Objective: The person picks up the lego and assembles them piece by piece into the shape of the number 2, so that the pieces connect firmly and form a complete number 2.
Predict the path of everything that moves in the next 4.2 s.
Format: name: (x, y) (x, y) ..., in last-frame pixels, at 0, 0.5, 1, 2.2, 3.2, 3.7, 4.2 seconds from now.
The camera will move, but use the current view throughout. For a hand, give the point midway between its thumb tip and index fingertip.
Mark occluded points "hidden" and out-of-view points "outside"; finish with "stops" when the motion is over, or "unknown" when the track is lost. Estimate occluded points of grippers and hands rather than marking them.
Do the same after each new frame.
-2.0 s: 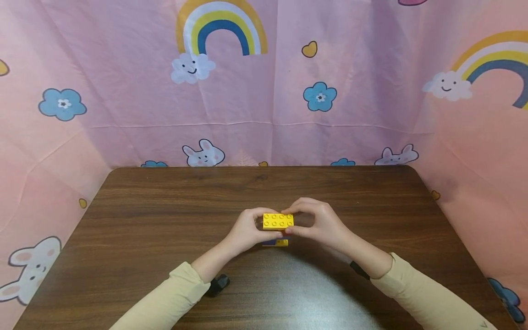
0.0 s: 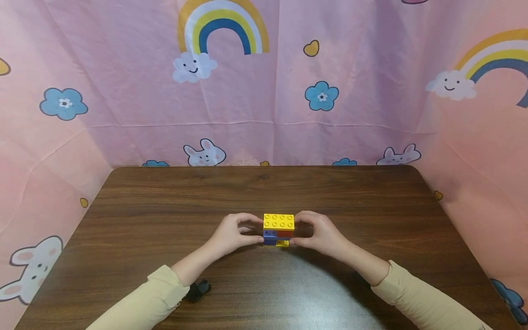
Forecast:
multicolored lego number 2 assembly: (278, 230) (279, 229) (278, 225) (280, 217) stops
left hand: (255, 231) (255, 229) (256, 225) (258, 217) stops
right hand: (281, 234) (282, 231) (281, 224) (283, 215) stops

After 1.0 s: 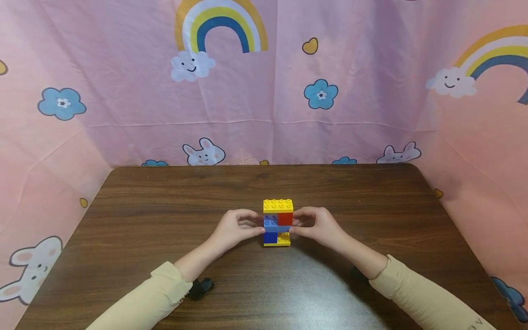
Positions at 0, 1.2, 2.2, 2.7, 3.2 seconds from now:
multicolored lego number 2 assembly: (278, 225) (279, 216) stops
right hand: (281, 223) (282, 214) stops

